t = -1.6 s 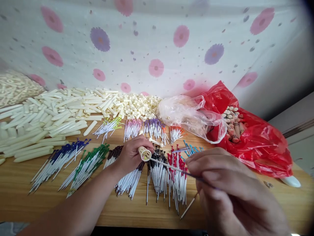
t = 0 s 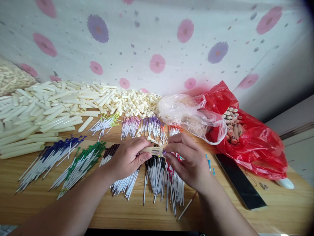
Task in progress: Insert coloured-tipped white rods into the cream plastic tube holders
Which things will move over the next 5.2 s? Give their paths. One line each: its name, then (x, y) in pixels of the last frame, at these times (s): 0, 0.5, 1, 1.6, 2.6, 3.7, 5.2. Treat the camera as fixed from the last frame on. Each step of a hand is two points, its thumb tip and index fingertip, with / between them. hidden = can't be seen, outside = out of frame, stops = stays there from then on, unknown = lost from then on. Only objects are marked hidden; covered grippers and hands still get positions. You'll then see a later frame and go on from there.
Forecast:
cream slotted tube holder: (152, 151) (153, 152) (151, 147) (149, 138) (148, 137) (140, 139) (148, 159)
orange-tipped white rod: hidden hidden hidden hidden hidden (150, 149) (171, 167)
left hand: (152, 153)/(150, 152) (153, 154)/(152, 154) (151, 150)/(150, 145) (147, 142)/(147, 143) (147, 140)/(145, 146) (153, 148)/(149, 155) (159, 160)/(152, 162)
right hand: (167, 153)/(164, 154) (167, 155)/(166, 155) (165, 148)/(163, 152) (186, 133)/(182, 132) (186, 136)/(184, 139) (161, 147)/(156, 142) (180, 178)/(181, 179)

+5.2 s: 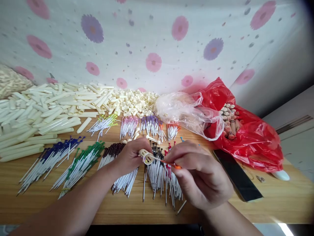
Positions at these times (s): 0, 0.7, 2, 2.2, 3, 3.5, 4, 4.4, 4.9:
cream slotted tube holder: (146, 157) (148, 154) (92, 183) (66, 188) (21, 180) (14, 180) (72, 172) (102, 170) (104, 187)
orange-tipped white rod: (164, 162) (163, 152) (103, 179) (81, 181) hidden hidden hidden hidden hidden
blue-tipped white rod: hidden hidden hidden hidden hidden (61, 157) (61, 195) (108, 179) hidden
left hand: (156, 157)/(150, 159) (154, 158)/(150, 156) (88, 188)/(95, 174) (67, 192)/(75, 180) (10, 190)/(30, 187) (21, 182)/(30, 179) (83, 180)/(83, 185) (112, 178)/(110, 184) (115, 184)/(114, 186)
right hand: (173, 171)/(174, 172) (168, 156)/(169, 156) (101, 182)/(98, 186) (75, 189)/(67, 190) (70, 140)/(67, 143) (75, 141)/(74, 146) (78, 181)/(84, 173) (115, 173)/(119, 174) unknown

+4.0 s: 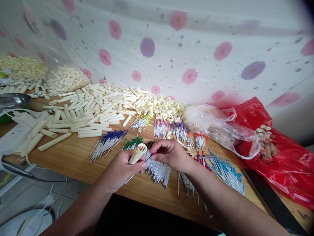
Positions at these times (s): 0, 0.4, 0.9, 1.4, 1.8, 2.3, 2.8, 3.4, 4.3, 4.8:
cream slotted tube holder: (138, 154) (160, 158) (166, 171) (165, 173) (165, 174) (172, 171) (171, 167) (156, 165) (150, 158) (124, 145)
blue-tipped white rod: (140, 168) (170, 166) (225, 190) (222, 191) (214, 191) (188, 175) (172, 168) (159, 167) (152, 159) hidden
left hand: (146, 162)/(145, 166) (169, 166)/(165, 170) (173, 171)/(172, 172) (173, 169)/(171, 171) (173, 169)/(172, 172) (171, 172)/(173, 162) (165, 168)/(166, 159) (151, 166)/(152, 158) (141, 158)/(142, 154) (124, 150)/(120, 150)
right hand: (149, 161)/(152, 157) (176, 162)/(176, 164) (244, 209)/(259, 216) (230, 201)/(242, 210) (220, 202)/(224, 213) (193, 178)/(190, 177) (186, 170)/(185, 172) (169, 167)/(167, 169) (172, 162)/(167, 158) (174, 164)/(170, 162)

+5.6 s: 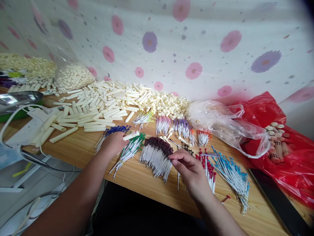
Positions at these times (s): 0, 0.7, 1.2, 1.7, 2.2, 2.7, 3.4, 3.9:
cream slotted tube holder: (131, 136) (141, 135) (151, 143) (151, 159) (154, 162) (163, 159) (168, 158) (167, 159)
green-tipped white rod: hidden (148, 147) (157, 161) (222, 188) (185, 178) (174, 161) (170, 160) (169, 161)
left hand: (128, 140)/(126, 141) (151, 147)/(146, 149) (163, 156)/(158, 158) (160, 156)/(160, 159) (163, 157)/(162, 161) (164, 165)/(166, 152) (164, 158)/(162, 151) (163, 159)/(163, 154)
right hand: (173, 160)/(170, 160) (169, 146)/(164, 137) (167, 152)/(165, 150) (250, 207)/(264, 211) (197, 188)/(195, 193) (181, 165)/(176, 160) (182, 161)/(179, 163) (185, 162)/(179, 163)

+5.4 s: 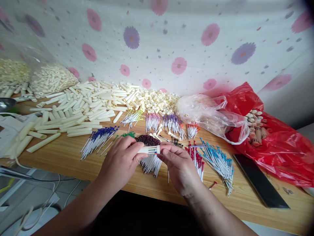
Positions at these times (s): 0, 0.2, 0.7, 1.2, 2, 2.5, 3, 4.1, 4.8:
cream slotted tube holder: (149, 150) (131, 135) (139, 147) (138, 147) (140, 154) (141, 146) (140, 155) (158, 156) (153, 149)
brown-tipped white rod: hidden hidden hidden hidden (151, 156) (148, 166) (187, 167) (165, 156) hidden
left hand: (145, 151)/(142, 150) (130, 139)/(129, 139) (135, 151)/(131, 153) (135, 151)/(130, 153) (146, 166)/(141, 167) (155, 156)/(151, 162) (149, 147)/(147, 152) (154, 157)/(155, 149) (155, 154)/(151, 156)
right hand: (163, 150)/(159, 149) (169, 145)/(165, 140) (163, 151)/(159, 149) (163, 153)/(158, 150) (160, 145)/(156, 141) (158, 152)/(156, 149) (213, 185)/(221, 178) (173, 159)/(171, 160) (190, 153)/(186, 153)

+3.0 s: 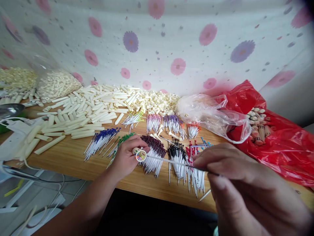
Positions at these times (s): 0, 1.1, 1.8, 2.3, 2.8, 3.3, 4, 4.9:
cream slotted tube holder: (140, 155) (157, 155) (153, 150) (160, 155) (155, 155) (150, 151) (152, 156) (152, 167)
brown-tipped white rod: (182, 165) (164, 156) hidden hidden hidden hidden hidden hidden
black-tipped white rod: hidden hidden (172, 172) (172, 172) (162, 182) (157, 175) (165, 163) hidden
left hand: (149, 147)/(147, 153) (153, 157)/(154, 149) (155, 154)/(151, 156) (164, 162)/(159, 166) (160, 162)/(154, 167) (163, 165)/(162, 163) (163, 164)/(165, 160) (157, 159)/(162, 159)
right hand: (207, 181)/(211, 174) (171, 158)/(170, 159) (190, 152)/(186, 153) (172, 164)/(170, 166) (161, 174)/(164, 175) (160, 170)/(160, 171) (169, 152)/(169, 152) (184, 186)/(177, 187)

